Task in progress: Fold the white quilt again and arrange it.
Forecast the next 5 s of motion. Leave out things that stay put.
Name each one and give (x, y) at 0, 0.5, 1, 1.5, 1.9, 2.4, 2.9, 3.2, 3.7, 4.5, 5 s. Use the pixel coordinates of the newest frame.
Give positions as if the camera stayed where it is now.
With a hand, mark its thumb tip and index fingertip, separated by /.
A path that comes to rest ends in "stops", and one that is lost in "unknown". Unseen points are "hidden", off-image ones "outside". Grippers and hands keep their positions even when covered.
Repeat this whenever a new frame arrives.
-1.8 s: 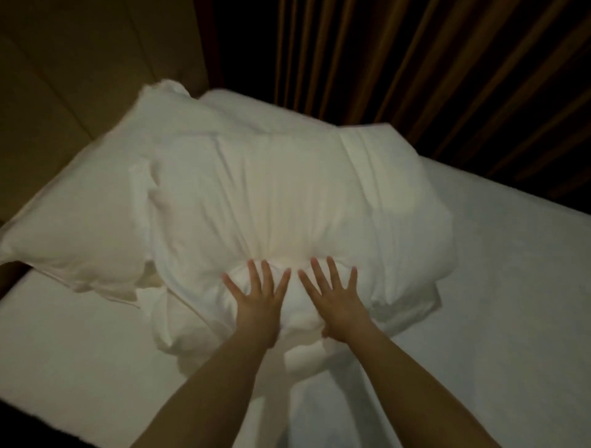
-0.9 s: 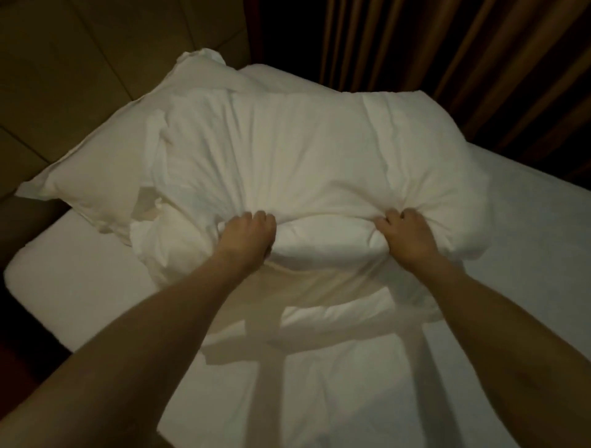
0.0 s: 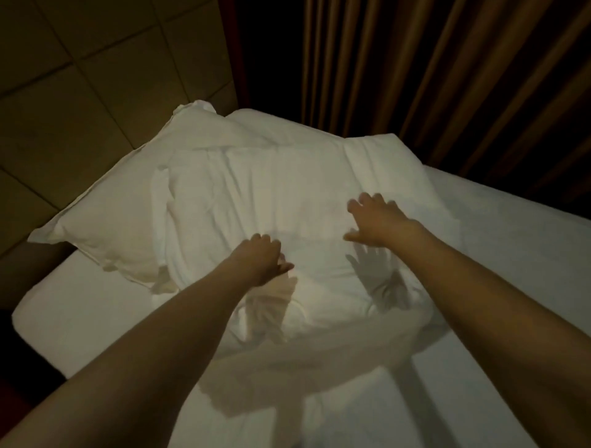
white pillow: (125, 203) (125, 203) (125, 203) (125, 203) (146, 180) (141, 175) outside outside hidden (537, 425) (537, 425)
left hand: (292, 259)/(273, 247) (250, 238)/(233, 213) (219, 227)/(207, 196) (156, 185)/(136, 163) (168, 199)/(156, 190) (158, 194)/(157, 192) (25, 2)/outside outside unknown
right hand: (343, 233)/(349, 202) (341, 237)/(348, 222) (315, 198)/(331, 192) (176, 158)/(166, 144) (180, 184)/(169, 173) (169, 180)/(174, 180) outside outside unknown

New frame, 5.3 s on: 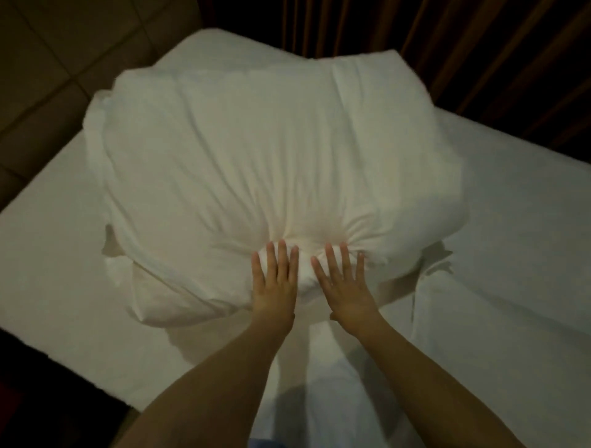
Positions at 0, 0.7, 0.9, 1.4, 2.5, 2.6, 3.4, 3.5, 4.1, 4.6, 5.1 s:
folded white quilt: (272, 185) (263, 168) (238, 159) (98, 119) (135, 115) stops
left hand: (296, 299)/(291, 242) (274, 251)/(278, 226) (244, 243)/(251, 225) outside (105, 61)/(77, 50) (78, 70)/(53, 62) (158, 88)/(112, 55) (171, 96)/(130, 64) (180, 102)/(140, 69) (228, 101)/(194, 83) (241, 186)/(227, 149)
right hand: (334, 312)/(319, 250) (322, 239)/(318, 238) (311, 250)/(302, 235) outside (186, 61)/(174, 55) (182, 68)/(176, 60) (153, 56)/(161, 44) (166, 67)/(172, 53) (221, 75)/(221, 59) (225, 88)/(218, 79) (275, 156)/(250, 116)

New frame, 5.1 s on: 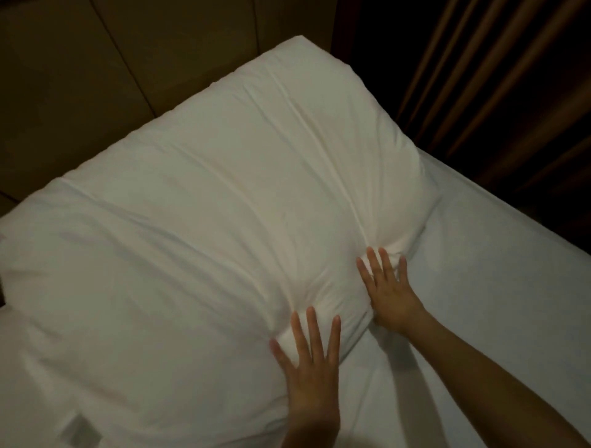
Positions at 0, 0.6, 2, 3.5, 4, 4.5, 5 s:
folded white quilt: (212, 254) (199, 228) (210, 249) stops
left hand: (325, 363)/(323, 311) (256, 339)/(283, 303) (258, 304)/(239, 267) unknown
right hand: (380, 314)/(363, 253) (370, 281)/(358, 263) (318, 232)/(324, 200) unknown

